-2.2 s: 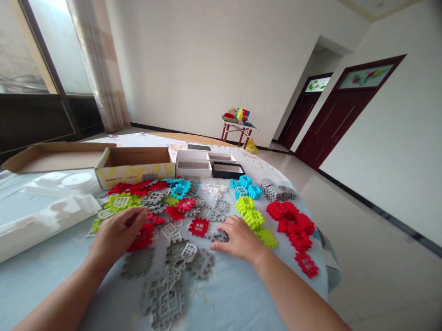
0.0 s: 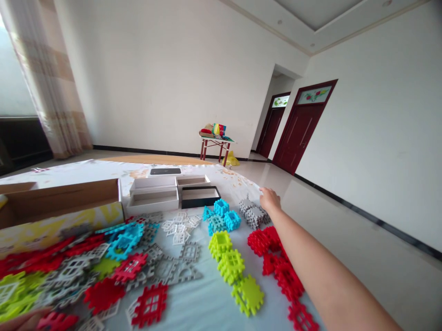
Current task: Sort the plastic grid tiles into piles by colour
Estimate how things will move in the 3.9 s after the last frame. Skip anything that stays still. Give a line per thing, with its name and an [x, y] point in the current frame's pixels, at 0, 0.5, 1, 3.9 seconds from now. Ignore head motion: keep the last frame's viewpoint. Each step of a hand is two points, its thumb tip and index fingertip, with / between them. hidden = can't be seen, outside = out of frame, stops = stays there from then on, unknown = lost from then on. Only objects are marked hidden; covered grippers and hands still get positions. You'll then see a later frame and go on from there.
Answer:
grey grid tile: [190, 252] [190, 252] [190, 270] hidden
right hand: [262, 195]/[259, 190] [214, 229]/[209, 223] [190, 286]/[184, 270] [209, 254]/[202, 248]

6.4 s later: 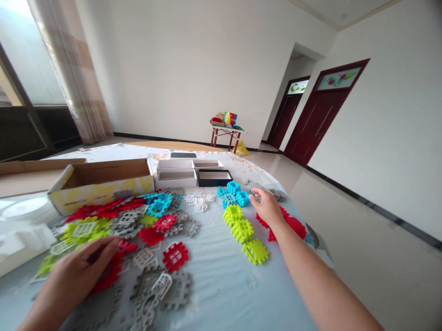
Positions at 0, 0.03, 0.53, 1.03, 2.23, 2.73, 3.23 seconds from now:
red window tile: [175, 257] [175, 257] [177, 258] [181, 249] [256, 253] hidden hidden
right hand: [251, 197]/[251, 191] [246, 200]/[246, 194] [181, 272]/[172, 260] [189, 257]/[178, 251] [262, 277]/[264, 248] [298, 246]/[306, 233] [242, 250]/[241, 237]

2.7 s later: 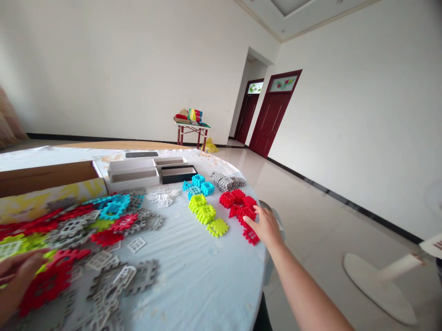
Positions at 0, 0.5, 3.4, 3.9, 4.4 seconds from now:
small grey toothed tile: hidden hidden [172, 215] [226, 169] hidden
right hand: [248, 217]/[254, 206] [202, 228]/[201, 219] [180, 223]/[180, 218] [226, 171]/[227, 172] [193, 183]/[192, 184]

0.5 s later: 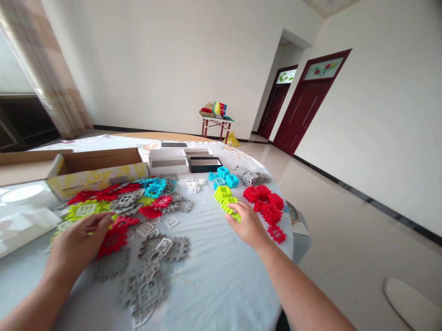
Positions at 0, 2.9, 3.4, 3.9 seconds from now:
small grey toothed tile: hidden [201, 200] [251, 162] hidden
right hand: [228, 216]/[227, 207] [207, 208]/[208, 204] [250, 165]/[251, 166] [220, 173]/[218, 174]

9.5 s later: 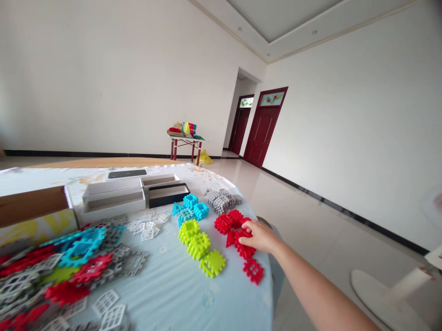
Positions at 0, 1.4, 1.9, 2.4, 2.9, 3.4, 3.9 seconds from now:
dark grey square tile: hidden hidden hidden outside outside [133, 283] [148, 287]
right hand: [241, 238]/[242, 229] [236, 185]/[237, 184] [246, 192]/[245, 193] [191, 223]/[189, 223] outside [131, 287]/[126, 288] [137, 300]/[142, 275]

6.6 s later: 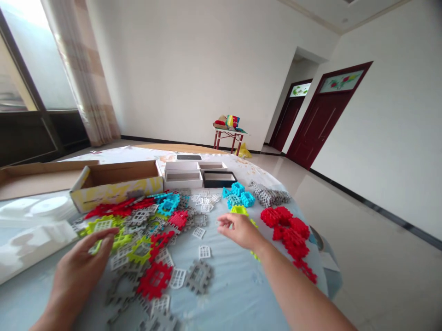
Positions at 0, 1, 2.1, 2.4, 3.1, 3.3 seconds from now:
white square lattice piece: [204, 251] [204, 224] hidden hidden hidden hidden
white arched lattice piece: [178, 278] [178, 278] [179, 278] [187, 253] hidden hidden
right hand: [221, 227]/[219, 219] [206, 230]/[202, 220] [174, 296]/[176, 271] [184, 261]/[186, 256] [208, 221]/[209, 216] [206, 246]/[204, 239]

